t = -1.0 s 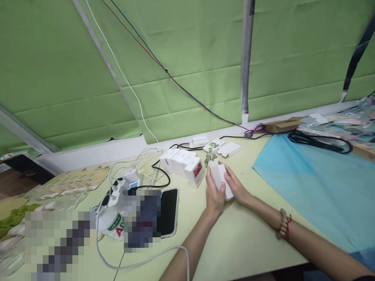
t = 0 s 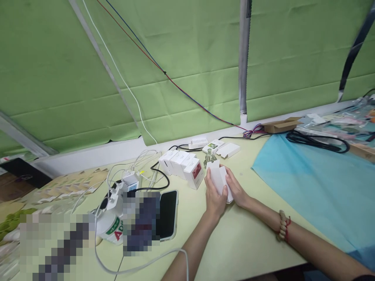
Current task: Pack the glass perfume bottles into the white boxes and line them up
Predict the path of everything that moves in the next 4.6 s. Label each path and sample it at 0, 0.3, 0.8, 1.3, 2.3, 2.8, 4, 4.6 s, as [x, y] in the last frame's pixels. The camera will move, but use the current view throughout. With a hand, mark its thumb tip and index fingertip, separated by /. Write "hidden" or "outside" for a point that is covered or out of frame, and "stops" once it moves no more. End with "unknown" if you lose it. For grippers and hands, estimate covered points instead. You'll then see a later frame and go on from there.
left hand: [224, 184]/[208, 169] [225, 186]/[208, 169] [225, 189]/[207, 170] [229, 192]/[207, 172] [224, 187]/[207, 170] unknown
right hand: [226, 174]/[219, 163] [227, 175]/[220, 162] [227, 178]/[218, 167] [228, 180]/[221, 168] [223, 182]/[217, 168] [220, 184]/[218, 166] [225, 181]/[225, 163] [223, 180]/[223, 163]

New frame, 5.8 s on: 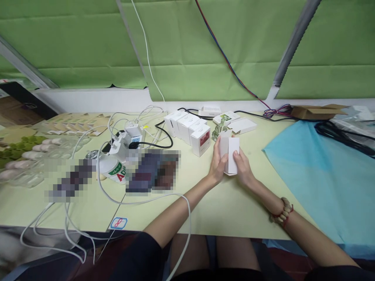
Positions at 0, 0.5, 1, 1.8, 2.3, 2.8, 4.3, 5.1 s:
white cardboard box liner: [230, 155] [230, 155] [224, 153] [222, 148] [222, 147] [221, 146] [222, 157] [225, 160]
white perfume box with green picture: [226, 118] [226, 118] [226, 118] [226, 118] [226, 118] [226, 118] [226, 115] [240, 102]
right hand: [233, 151]/[231, 137] [231, 153]/[231, 137] [219, 169]/[228, 138] [218, 167]/[225, 138] [219, 164]/[225, 137] [220, 165]/[223, 138] [227, 126]/[219, 128] [231, 111]/[230, 102]

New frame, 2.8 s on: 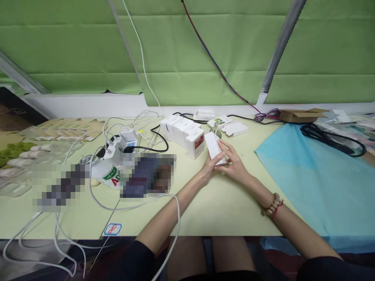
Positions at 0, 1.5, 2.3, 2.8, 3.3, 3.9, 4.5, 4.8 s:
white cardboard box liner: [215, 148] [216, 160] [219, 162] [210, 156] [212, 161] [216, 167] [219, 160] [217, 158]
white perfume box with green picture: [220, 121] [217, 122] [226, 110] [244, 98] [215, 129] [224, 146] [230, 147] [229, 154]
left hand: [225, 152]/[221, 143] [224, 161]/[220, 158] [229, 166]/[223, 163] [224, 162]/[213, 153] unknown
right hand: [214, 167]/[216, 141] [221, 129]/[213, 131] [223, 116]/[223, 108] [253, 88]/[256, 78] [226, 117]/[216, 109] [235, 142]/[229, 135] [237, 144]/[232, 140] [234, 152]/[227, 145]

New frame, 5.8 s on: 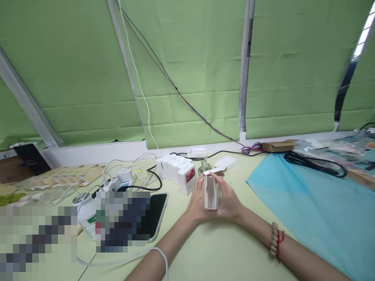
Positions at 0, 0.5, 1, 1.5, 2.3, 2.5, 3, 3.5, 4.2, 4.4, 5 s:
white cardboard box liner: [212, 192] [226, 177] [228, 177] [232, 175] [227, 172] [221, 175] [210, 170] hidden hidden hidden hidden
white perfume box with green picture: [217, 178] [209, 181] [206, 181] [211, 184] [211, 188] [211, 190] [211, 188] [211, 194] stops
left hand: [222, 206]/[212, 176] [214, 200]/[209, 179] [209, 192]/[207, 181] [208, 190]/[213, 184] [213, 196]/[220, 194] [214, 194]/[207, 180] [205, 186]/[201, 171] [204, 188]/[201, 176] [203, 186]/[205, 185] [203, 186]/[204, 186] [205, 188]/[204, 183]
right hand: [205, 209]/[211, 174] [221, 182]/[228, 167] [227, 177]/[229, 173] [229, 176]/[232, 172] [217, 180]/[234, 162] [217, 182]/[227, 163] [211, 190]/[221, 165] [211, 193]/[215, 178] [211, 190]/[213, 186] [211, 190]/[213, 186] [210, 192]/[214, 180]

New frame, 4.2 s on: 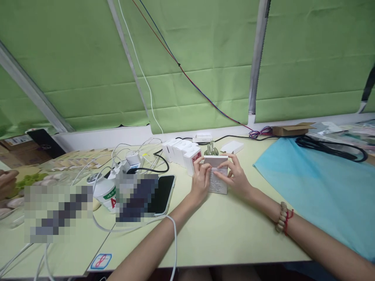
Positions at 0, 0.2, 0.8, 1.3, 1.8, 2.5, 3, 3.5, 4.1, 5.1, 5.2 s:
white perfume box with green picture: [216, 175] [217, 175] [217, 174] [217, 175] [214, 176] [202, 177] [211, 195] [213, 194] [212, 184] [208, 170] [209, 173]
glass perfume bottle: [212, 151] [212, 151] [212, 151] [212, 151] [212, 151] [212, 151] [212, 151] [211, 155] [214, 154] [223, 157] [224, 157]
left hand: [209, 168]/[210, 167] [208, 168]/[210, 168] [210, 170]/[209, 166] [212, 170]/[212, 165] [205, 166]/[206, 166] [197, 161]/[215, 170] [227, 188]/[222, 201] [225, 178]/[226, 195] [211, 166]/[218, 179] [204, 165]/[205, 161] [204, 164]/[204, 161]
right hand: [217, 172]/[218, 168] [216, 172]/[218, 168] [216, 174]/[220, 163] [217, 174]/[222, 167] [217, 178]/[220, 162] [222, 170]/[219, 161] [222, 162]/[218, 157] [214, 161]/[214, 148] [216, 161]/[217, 147] [221, 157]/[224, 146] [225, 154]/[228, 144]

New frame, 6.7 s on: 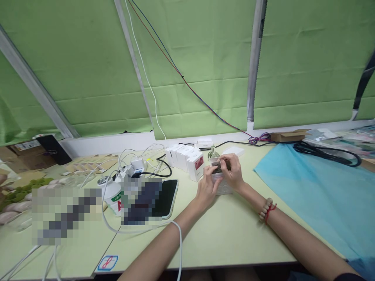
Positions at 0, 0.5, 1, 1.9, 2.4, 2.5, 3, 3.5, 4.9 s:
white perfume box with green picture: [220, 180] [218, 177] [213, 172] stops
left hand: [219, 177]/[216, 167] [214, 175]/[208, 166] [208, 169]/[207, 165] [204, 168]/[206, 164] [208, 170]/[211, 165] [209, 170]/[210, 165] [209, 171]/[210, 165] [210, 171]/[210, 166] [209, 171]/[208, 160]

